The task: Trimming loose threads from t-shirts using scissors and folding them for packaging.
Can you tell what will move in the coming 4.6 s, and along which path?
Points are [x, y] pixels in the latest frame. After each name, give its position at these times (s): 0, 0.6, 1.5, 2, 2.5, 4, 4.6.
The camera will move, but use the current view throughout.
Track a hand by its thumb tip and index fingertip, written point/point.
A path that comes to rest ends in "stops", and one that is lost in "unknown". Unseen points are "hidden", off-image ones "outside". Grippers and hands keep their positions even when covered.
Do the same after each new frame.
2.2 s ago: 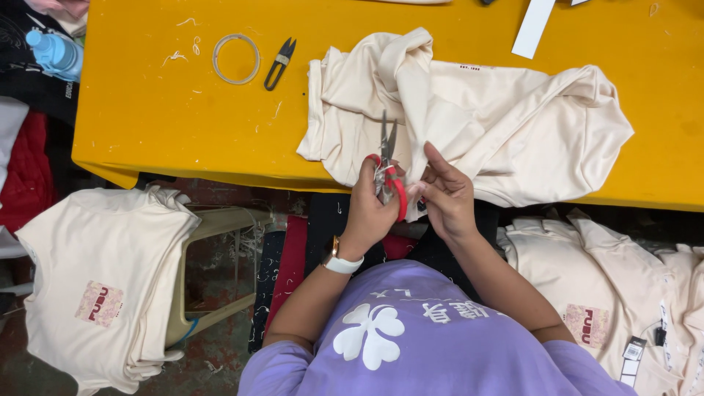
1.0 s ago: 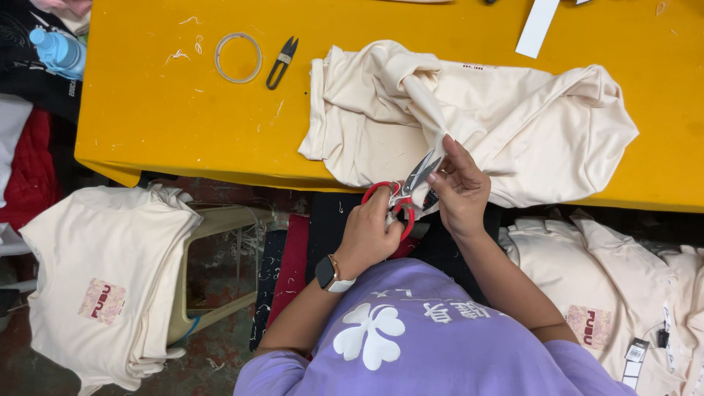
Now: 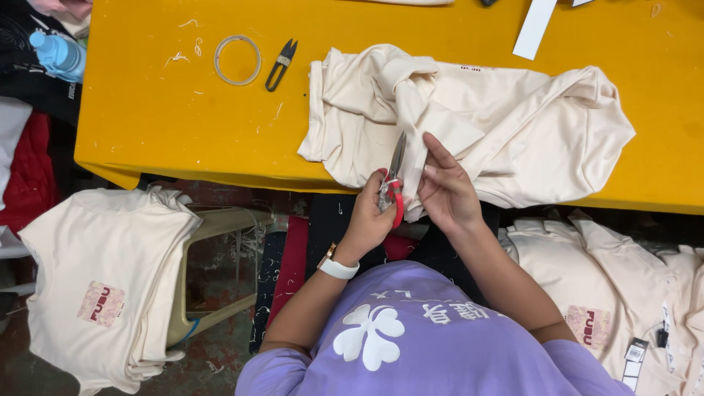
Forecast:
red-handled scissors: [394, 180] [376, 197] [391, 194] [381, 195] [391, 193] [400, 191] [406, 189]
left hand: [407, 199]/[396, 181] [391, 215]/[384, 199] [382, 222]/[383, 203] [374, 223]/[374, 204] [381, 220]/[383, 199] [393, 220]/[394, 197] [396, 218]/[396, 195]
right hand: [426, 172]/[426, 136] [425, 164]/[435, 118] [416, 173]/[443, 126] [421, 167]/[443, 129] [420, 175]/[442, 135] [422, 174]/[441, 137] [426, 174]/[449, 136]

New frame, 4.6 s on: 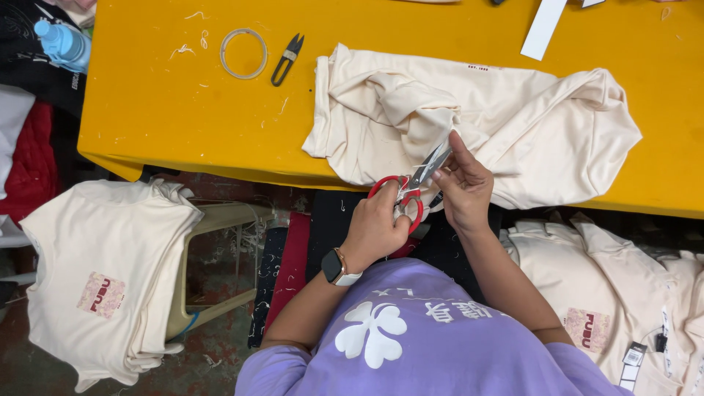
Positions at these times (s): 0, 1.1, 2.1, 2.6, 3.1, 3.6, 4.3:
red-handled scissors: [410, 188] [411, 192] [413, 189] [405, 174] [393, 181] [400, 197] [406, 194]
left hand: [399, 217]/[401, 193] [400, 221]/[401, 197] [406, 216]/[411, 198] [417, 194]/[408, 176] [410, 200]/[400, 182] [392, 224]/[393, 203] [395, 222]/[399, 201]
right hand: [431, 173]/[455, 136] [437, 173]/[458, 139] [438, 176]/[462, 141] [433, 175]/[437, 146] [425, 179]/[424, 142] [433, 174]/[453, 134] [432, 174]/[456, 135]

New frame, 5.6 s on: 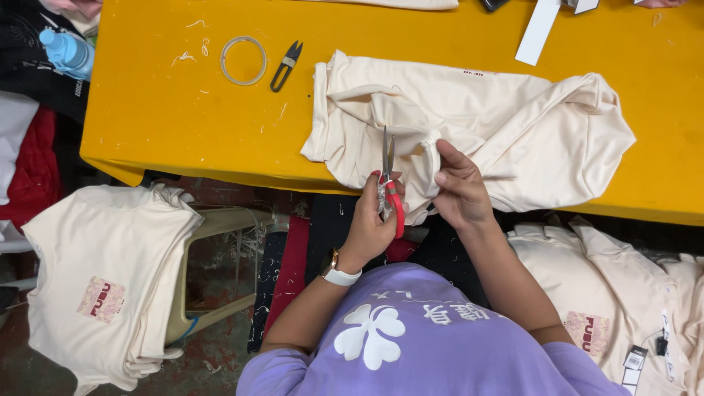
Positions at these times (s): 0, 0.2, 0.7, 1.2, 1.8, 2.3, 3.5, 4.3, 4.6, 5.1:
red-handled scissors: [387, 181] [391, 184] [404, 199] [419, 192] [422, 190] [424, 188] [177, 115] [292, 140] [335, 180] [346, 190]
cream t-shirt: [470, 132] [470, 132] [471, 131] [470, 133] [470, 132] [470, 133] [466, 136] [480, 127] [485, 129] [477, 124]
left hand: [404, 206]/[398, 175] [404, 207]/[399, 177] [401, 222]/[399, 200] [412, 218]/[412, 196] [411, 218]/[413, 194] [412, 216]/[415, 190] [213, 119]/[192, 107] [318, 147]/[313, 125] [353, 190]/[354, 164] [375, 208]/[377, 171]
right hand: [436, 180]/[442, 144] [434, 177]/[434, 152] [446, 177]/[468, 142] [444, 179]/[472, 143] [444, 179]/[473, 145] [441, 182]/[467, 149] [419, 225]/[451, 210] [553, 120]/[551, 114] [427, 140]/[411, 145] [510, 140]/[504, 131]

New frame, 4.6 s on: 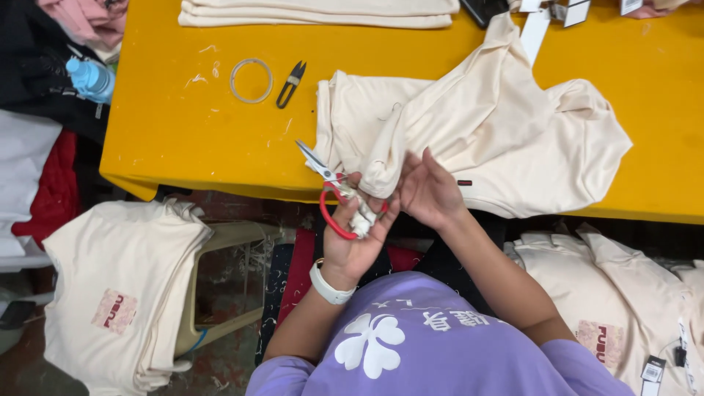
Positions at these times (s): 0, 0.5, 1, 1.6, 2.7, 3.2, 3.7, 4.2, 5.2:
red-handled scissors: [337, 189] [347, 199] [356, 198] [353, 197] [356, 182] [381, 177] [374, 178] [373, 179] [363, 193]
cream t-shirt: [479, 137] [470, 133] stops
left hand: [354, 199]/[355, 174] [375, 215]/[376, 180] [386, 224]/[388, 185] [391, 210]/[387, 176] [403, 196]/[391, 178] [422, 199]/[401, 175] [417, 198]/[402, 183] [418, 200]/[403, 185] [398, 204]/[381, 189]
right hand: [425, 150]/[409, 155] [505, 147]/[498, 139] [526, 155]/[515, 147] [426, 198]/[414, 180] [435, 191]/[440, 181] [435, 193]/[449, 178] [427, 200]/[448, 178] [430, 204]/[448, 180] [419, 200]/[418, 178]

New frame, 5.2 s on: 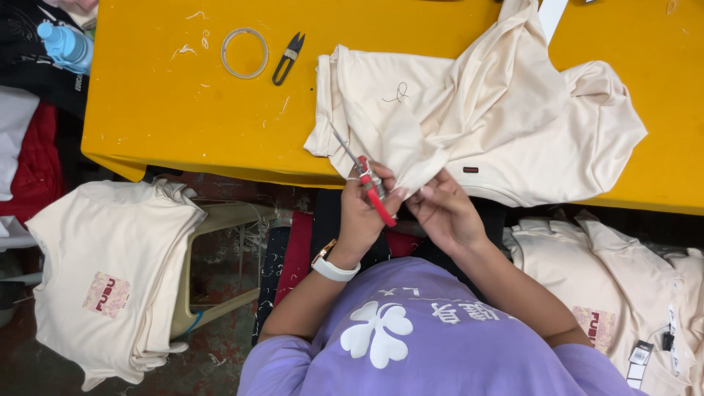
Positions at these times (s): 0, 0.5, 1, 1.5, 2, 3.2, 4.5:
red-handled scissors: [366, 179] [344, 209] [358, 213] [354, 201] [409, 182] [417, 194] [427, 194]
left hand: [403, 191]/[386, 175] [367, 221]/[358, 205] [373, 229]/[368, 210] [361, 218]/[359, 194] [427, 195]/[412, 177] [406, 219]/[406, 202] [417, 222]/[417, 198]
right hand: [425, 188]/[425, 164] [423, 172]/[430, 165] [430, 167]/[440, 147] [423, 169]/[440, 132] [443, 177]/[452, 144] [445, 179]/[477, 136] [454, 176]/[479, 140]

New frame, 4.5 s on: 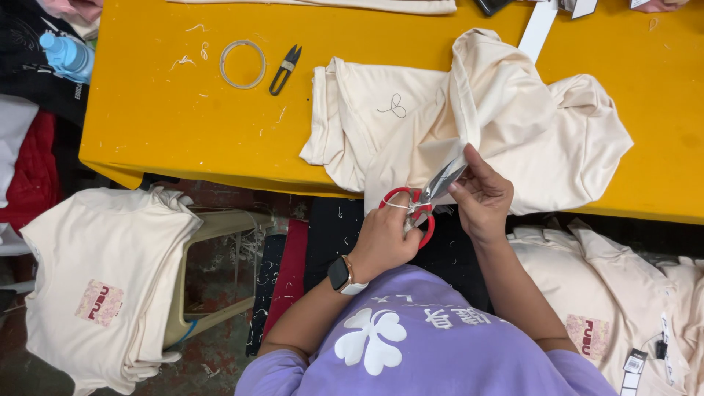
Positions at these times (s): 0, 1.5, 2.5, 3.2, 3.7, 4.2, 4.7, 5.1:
red-handled scissors: [421, 202] [432, 200] [433, 201] [403, 201] [362, 210] [349, 211] [365, 215] [361, 206]
left hand: [412, 230]/[412, 206] [421, 229]/[423, 203] [422, 230]/[426, 209] [420, 219]/[410, 200] [378, 230]/[372, 215] [364, 230]/[358, 217] [369, 235]/[368, 219] [366, 223]/[362, 206]
right hand: [448, 185]/[472, 150] [459, 185]/[487, 146] [458, 183]/[486, 147] [482, 172]/[492, 122] [518, 153]/[536, 97] [493, 144]/[516, 111] [500, 147]/[526, 110] [465, 153]/[474, 135]

